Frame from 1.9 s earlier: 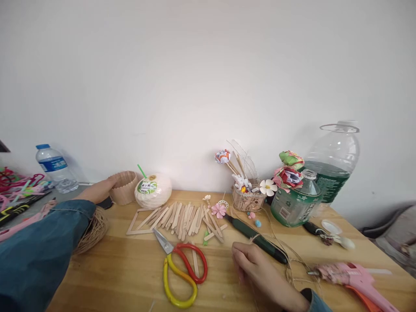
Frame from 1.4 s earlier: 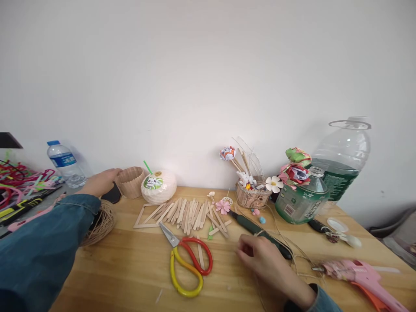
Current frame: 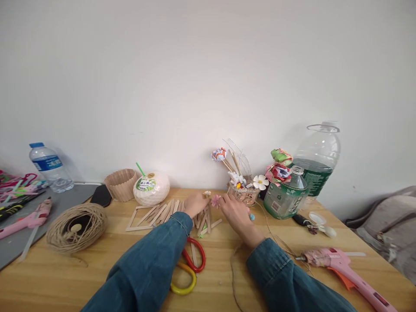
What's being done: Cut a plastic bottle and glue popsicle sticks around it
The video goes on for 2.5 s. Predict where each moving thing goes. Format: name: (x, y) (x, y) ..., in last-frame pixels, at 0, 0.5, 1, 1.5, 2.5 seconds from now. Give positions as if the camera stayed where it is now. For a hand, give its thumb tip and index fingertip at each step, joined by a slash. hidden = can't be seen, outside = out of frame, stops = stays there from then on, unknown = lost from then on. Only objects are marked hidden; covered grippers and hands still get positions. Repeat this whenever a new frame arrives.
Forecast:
green-labelled clear plastic bottle: (285, 196) (285, 196) (285, 196) (285, 196) (290, 297)
green plastic bottle label: (283, 200) (283, 200) (283, 200) (283, 200) outside
pink artificial flower: (215, 201) (248, 180) (244, 180) (251, 182) (251, 182)
small white artificial flower: hidden (208, 171) (228, 167) (242, 170) (244, 185)
right hand: (220, 208)/(220, 202) (256, 185)/(253, 184) (250, 185)/(250, 184) (309, 179)/(309, 177) (340, 249)/(345, 246)

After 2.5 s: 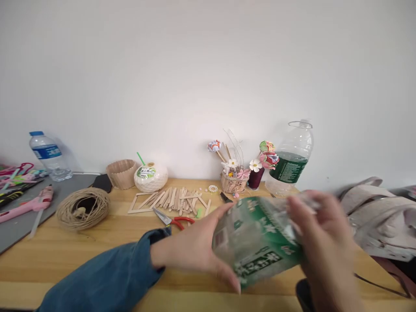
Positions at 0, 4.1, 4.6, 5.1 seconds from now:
green-labelled clear plastic bottle: (261, 238) (180, 206) (185, 210) (178, 207)
green plastic bottle label: (257, 240) (179, 211) (184, 214) (177, 212)
left hand: (240, 277)/(235, 201) (165, 194)/(154, 180) (172, 199)/(157, 185) (175, 204)/(150, 184)

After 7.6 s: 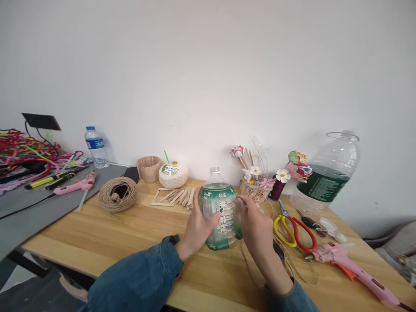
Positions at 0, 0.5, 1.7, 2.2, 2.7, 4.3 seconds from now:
green-labelled clear plastic bottle: (219, 212) (217, 214) (209, 200) (188, 221) hidden (182, 189)
green plastic bottle label: (220, 216) (239, 220) (250, 211) (263, 215) (238, 208) hidden
left hand: (218, 212)/(200, 187) (203, 196)/(213, 198) (208, 202)/(207, 191) (180, 206)/(201, 204) unknown

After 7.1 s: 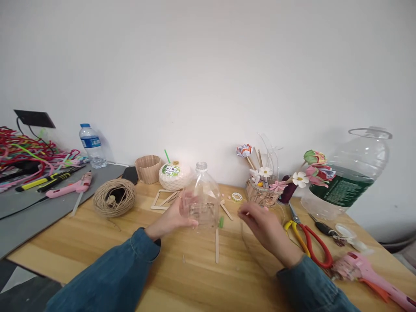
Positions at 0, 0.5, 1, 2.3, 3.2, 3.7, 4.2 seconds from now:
green-labelled clear plastic bottle: (202, 199) (193, 199) (205, 210) stops
wooden popsicle stick: (242, 227) (219, 240) (207, 240) stops
left hand: (198, 225)/(197, 194) (189, 227)/(194, 195) (197, 242)/(200, 195) stops
right hand: (241, 215)/(239, 218) (227, 235)/(226, 231) (214, 239)/(209, 237) (207, 233)/(222, 200) (207, 233)/(222, 202) (206, 233)/(222, 201) (219, 237)/(211, 233)

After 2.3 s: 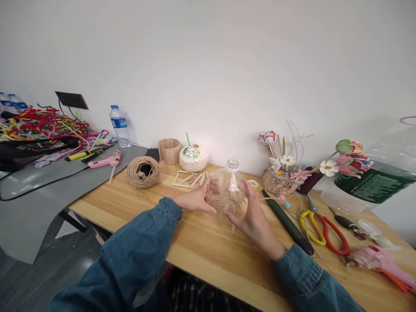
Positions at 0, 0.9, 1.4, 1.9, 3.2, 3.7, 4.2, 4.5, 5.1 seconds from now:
green-labelled clear plastic bottle: (227, 192) (227, 193) (227, 192) (226, 192) (223, 193) (223, 198) (223, 200) stops
dark green craft knife: (289, 224) (289, 224) (289, 224) (289, 224) (281, 211) (282, 213) (276, 206) (257, 222) (254, 221)
wooden popsicle stick: (225, 214) (225, 216) (225, 215) (227, 216) (227, 226) stops
left hand: (217, 215)/(220, 179) (217, 215)/(220, 177) (218, 216)/(220, 177) (217, 216)/(221, 178) (219, 190)/(218, 175) (221, 192)/(219, 182) (221, 196)/(217, 180) (224, 198)/(218, 181) (225, 198)/(218, 182)
right hand: (227, 210)/(245, 181) (227, 210)/(244, 183) (227, 210)/(245, 182) (239, 214)/(232, 210) (288, 217)/(284, 211) (297, 222)/(284, 205) (280, 216)/(272, 196) (260, 228)/(254, 223) (258, 229)/(254, 222)

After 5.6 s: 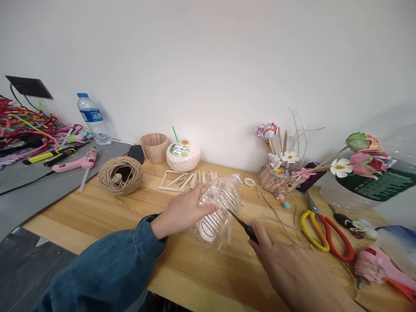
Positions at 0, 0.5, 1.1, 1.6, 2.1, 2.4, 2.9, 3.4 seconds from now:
dark green craft knife: (252, 232) (246, 220) (235, 214) (239, 214) hidden hidden hidden (242, 212)
left hand: (218, 204)/(207, 186) (212, 201)/(211, 190) (223, 232)/(216, 188) (223, 233)/(215, 189) (223, 235)/(215, 190) (222, 235)/(215, 190) (222, 235)/(216, 191) (224, 242)/(214, 188)
right hand: (258, 243)/(253, 236) (252, 228)/(250, 232) (268, 239)/(227, 206) (258, 242)/(222, 211) unknown

